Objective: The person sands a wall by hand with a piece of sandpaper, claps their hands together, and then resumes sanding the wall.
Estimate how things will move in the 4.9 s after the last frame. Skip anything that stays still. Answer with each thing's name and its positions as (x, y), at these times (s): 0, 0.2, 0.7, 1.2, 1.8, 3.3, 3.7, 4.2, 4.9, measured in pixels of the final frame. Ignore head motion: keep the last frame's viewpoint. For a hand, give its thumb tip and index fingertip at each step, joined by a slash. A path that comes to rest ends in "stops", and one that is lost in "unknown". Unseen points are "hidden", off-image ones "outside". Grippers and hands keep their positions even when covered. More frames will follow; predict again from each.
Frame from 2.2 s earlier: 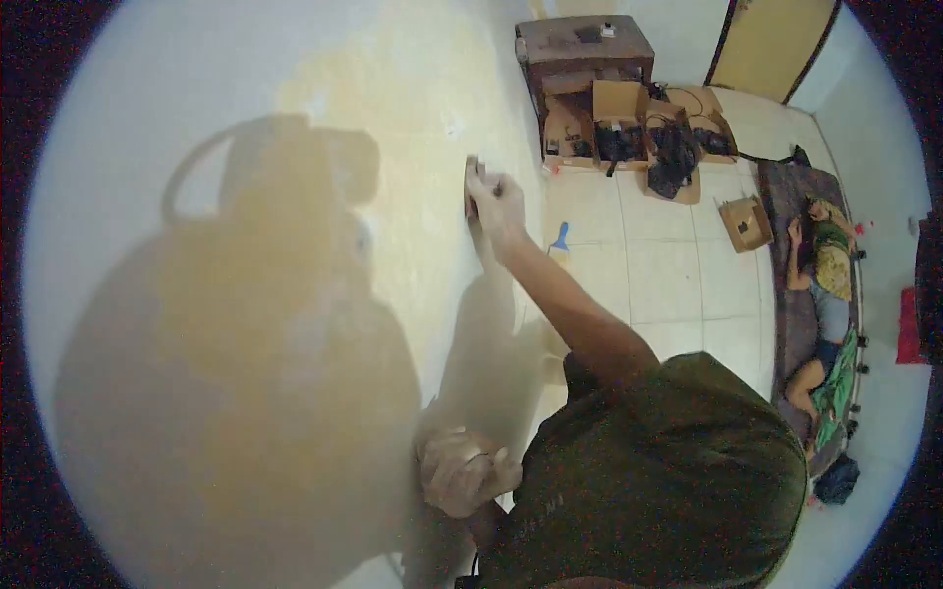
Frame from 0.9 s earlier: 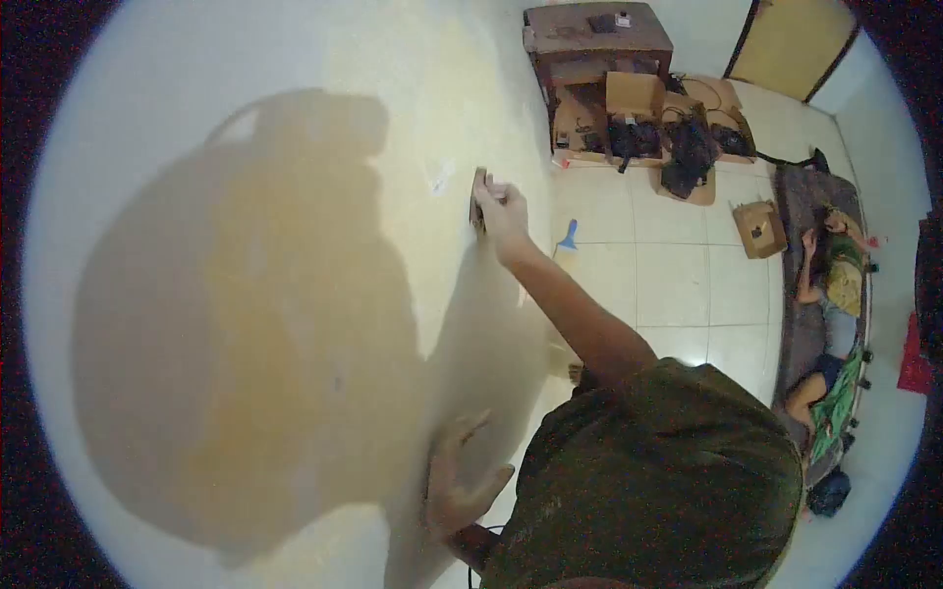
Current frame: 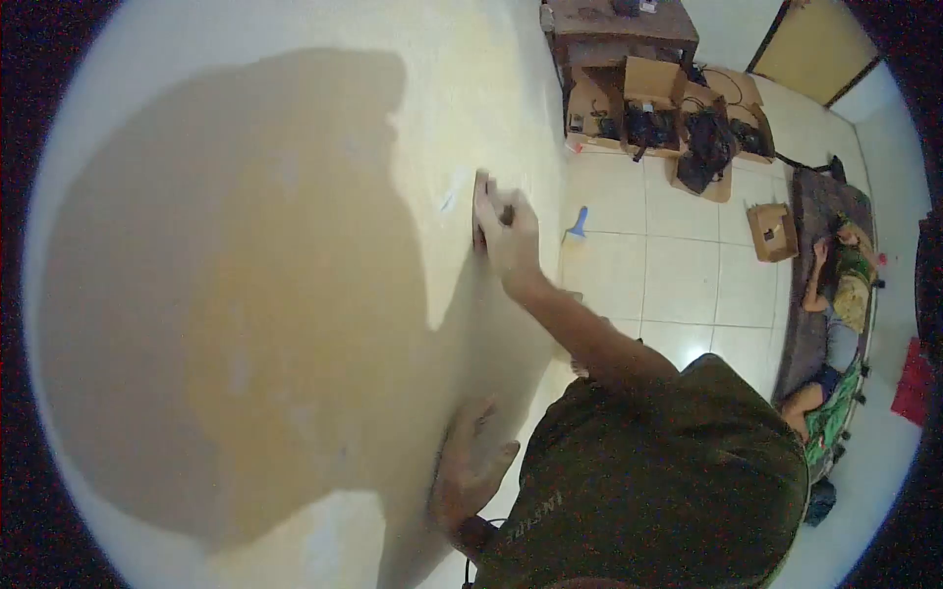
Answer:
folded piece of sandpaper: (480, 211) (487, 199) (486, 239) (495, 199) (493, 212) (497, 230) (496, 202) (495, 172) (510, 181)
left hand: (513, 449)/(494, 400) (514, 442)/(494, 398) (520, 443)/(492, 395) (519, 441)/(496, 393) (516, 445)/(492, 401) (523, 457)/(503, 414) (514, 446)/(496, 401) (523, 439)/(503, 397) (532, 462)/(509, 420)
right hand: (477, 200)/(489, 224) (484, 173)/(493, 199) (486, 206)/(496, 228) (495, 176)/(500, 201) (489, 198)/(494, 209) (495, 219)/(503, 229) (497, 186)/(501, 204) (500, 162)/(499, 174) (511, 176)/(516, 192)

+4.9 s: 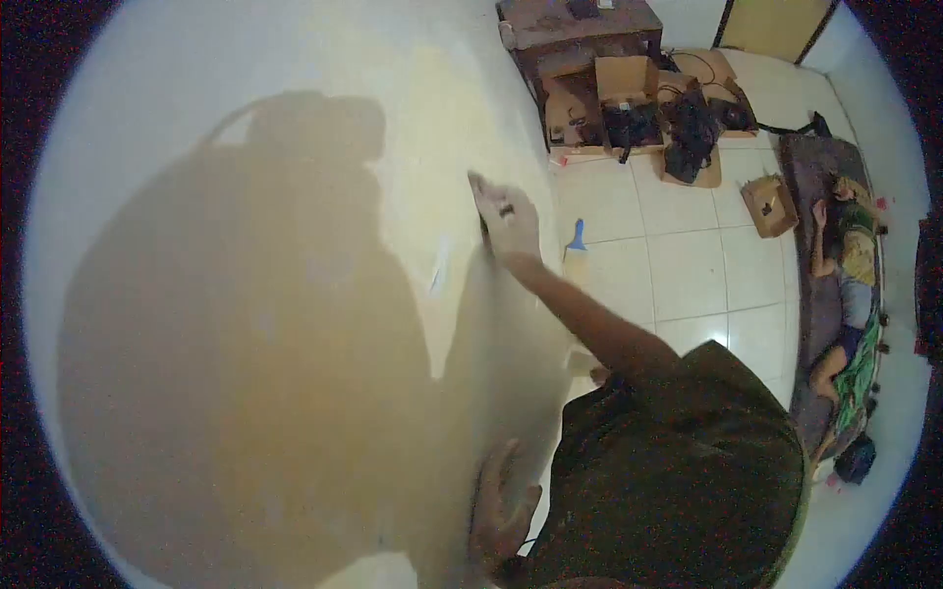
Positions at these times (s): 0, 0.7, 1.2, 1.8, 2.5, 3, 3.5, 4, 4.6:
folded piece of sandpaper: (480, 202) (501, 226) (509, 228) (515, 274) (497, 221) (483, 253) (497, 228) (700, 302) (715, 345)
left hand: (539, 484)/(511, 444) (527, 467)/(500, 428) (524, 460)/(496, 417) (513, 459)/(485, 421) (520, 475)/(496, 433) (528, 468)/(498, 426) (521, 470)/(492, 431) (526, 486)/(499, 459) (697, 488)/(672, 475)
right hand: (479, 196)/(490, 212) (501, 214)/(502, 226) (507, 218)/(514, 228) (511, 257)/(518, 275) (496, 208)/(501, 233) (477, 226)/(491, 247) (495, 213)/(503, 230) (690, 295)/(703, 293) (711, 341)/(707, 326)

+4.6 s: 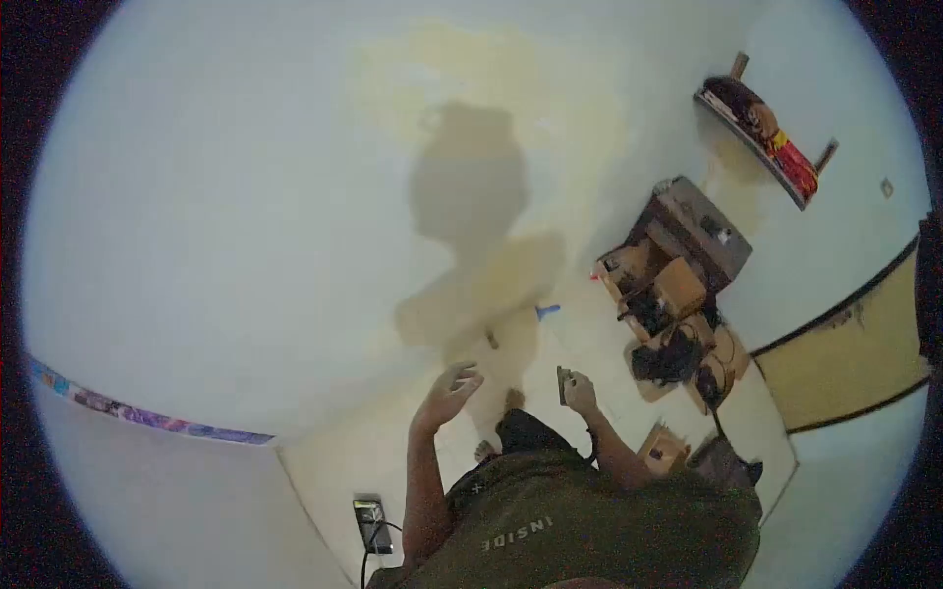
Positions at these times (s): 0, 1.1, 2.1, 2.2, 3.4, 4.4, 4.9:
folded piece of sandpaper: (561, 386) (713, 392) (660, 312) (639, 310) (654, 246) (665, 237) (623, 240)
left hand: (481, 380)/(472, 363) (712, 384)/(701, 372) (665, 308)/(640, 292) (635, 301)/(615, 289) (664, 242)/(650, 236) (664, 241)/(657, 228) (615, 251)/(612, 249)
right hand: (564, 373)/(569, 373) (717, 382)/(714, 377) (667, 305)/(666, 297) (661, 296)/(658, 290) (715, 212)/(709, 219) (672, 236)/(668, 227) (635, 238)/(624, 233)

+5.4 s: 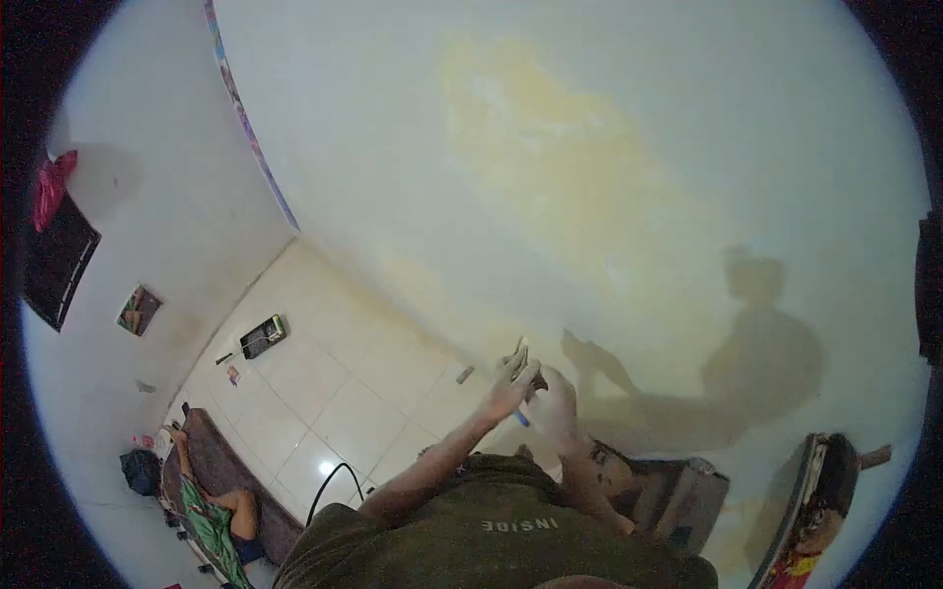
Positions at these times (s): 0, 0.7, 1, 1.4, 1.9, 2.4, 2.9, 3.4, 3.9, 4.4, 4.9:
folded piece of sandpaper: (526, 367) (597, 288) (542, 234) (493, 212) (494, 209) (462, 173) (454, 148) (517, 193) (433, 139) (444, 132) (406, 65)
left hand: (530, 361)/(529, 352) (617, 303)/(591, 282) (588, 262)/(550, 240) (547, 231)/(493, 208) (565, 235)/(500, 196) (528, 195)/(465, 165) (529, 178)/(461, 146) (579, 223)/(517, 184) (509, 166)/(445, 139) (510, 155)/(450, 122) (485, 102)/(414, 62)
right hand: (528, 385)/(532, 368) (761, 323)/(765, 305) (735, 306)/(740, 293) (694, 262)/(699, 248) (668, 226)/(676, 210) (654, 199)/(661, 182) (663, 196)/(668, 179) (668, 196)/(671, 180) (659, 195)/(662, 183) (678, 218)/(679, 204) (659, 205)/(667, 189)

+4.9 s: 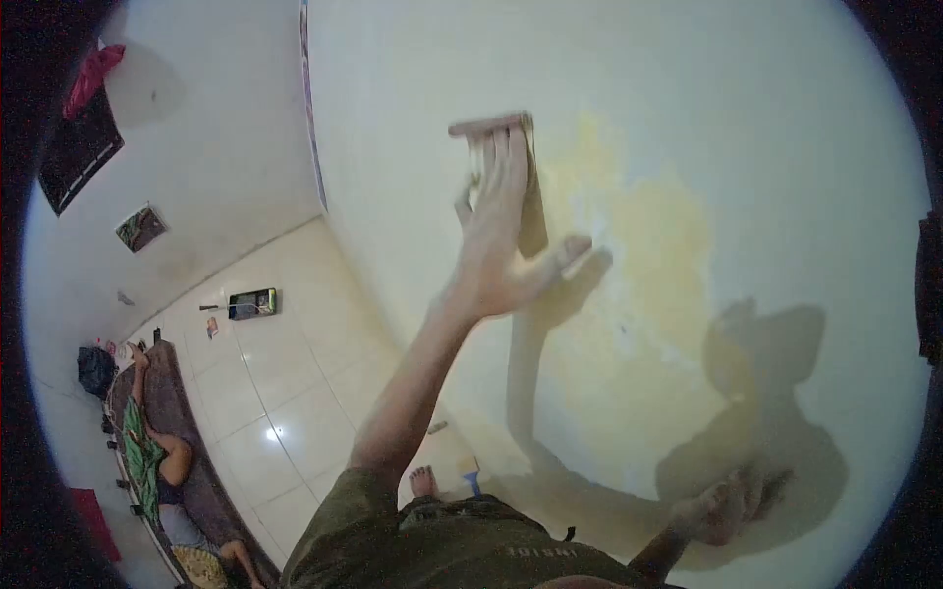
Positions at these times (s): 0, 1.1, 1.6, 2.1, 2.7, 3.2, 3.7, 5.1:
folded piece of sandpaper: (494, 138) (552, 111) (579, 92) (597, 114) (604, 139) (562, 37) (580, 142) (620, 126)
left hand: (592, 264)/(508, 134) (660, 260)/(571, 114) (696, 283)/(600, 88) (691, 309)/(622, 123) (705, 318)/(625, 116) (691, 232)/(574, 40) (690, 302)/(595, 119) (707, 338)/(650, 122)
right hand: (717, 496)/(737, 471) (701, 459)/(720, 444) (705, 455)/(727, 439) (706, 465)/(727, 449) (700, 470)/(717, 453) (701, 486)/(715, 465) (708, 487)/(721, 463) (711, 491)/(722, 465)

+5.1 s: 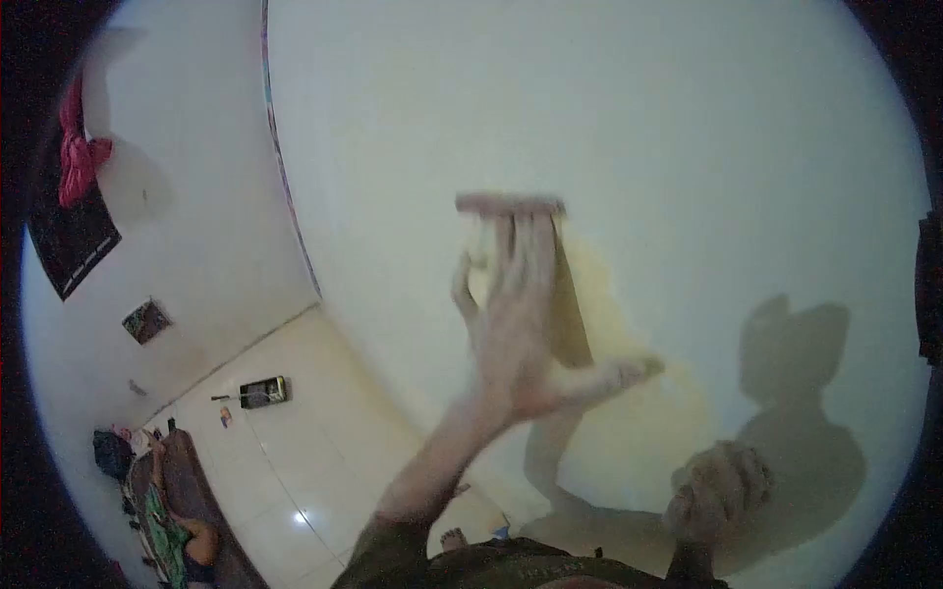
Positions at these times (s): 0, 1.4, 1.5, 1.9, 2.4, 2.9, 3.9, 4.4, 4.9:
folded piece of sandpaper: (510, 216) (487, 164) (500, 175) (531, 248) (481, 170) (531, 270) (563, 243) (517, 137) (549, 246)
left hand: (630, 367)/(533, 206) (638, 331)/(511, 167) (645, 329)/(523, 170) (660, 393)/(551, 243) (654, 325)/(505, 149) (671, 435)/(564, 261) (657, 383)/(585, 234) (655, 310)/(551, 153) (658, 383)/(577, 236)
right hand: (689, 496)/(694, 471) (689, 494)/(698, 477) (689, 497)/(698, 476) (694, 488)/(703, 478) (698, 512)/(708, 499) (693, 515)/(699, 507) (678, 460)/(679, 457) (684, 479)/(688, 478) (690, 487)/(696, 476)

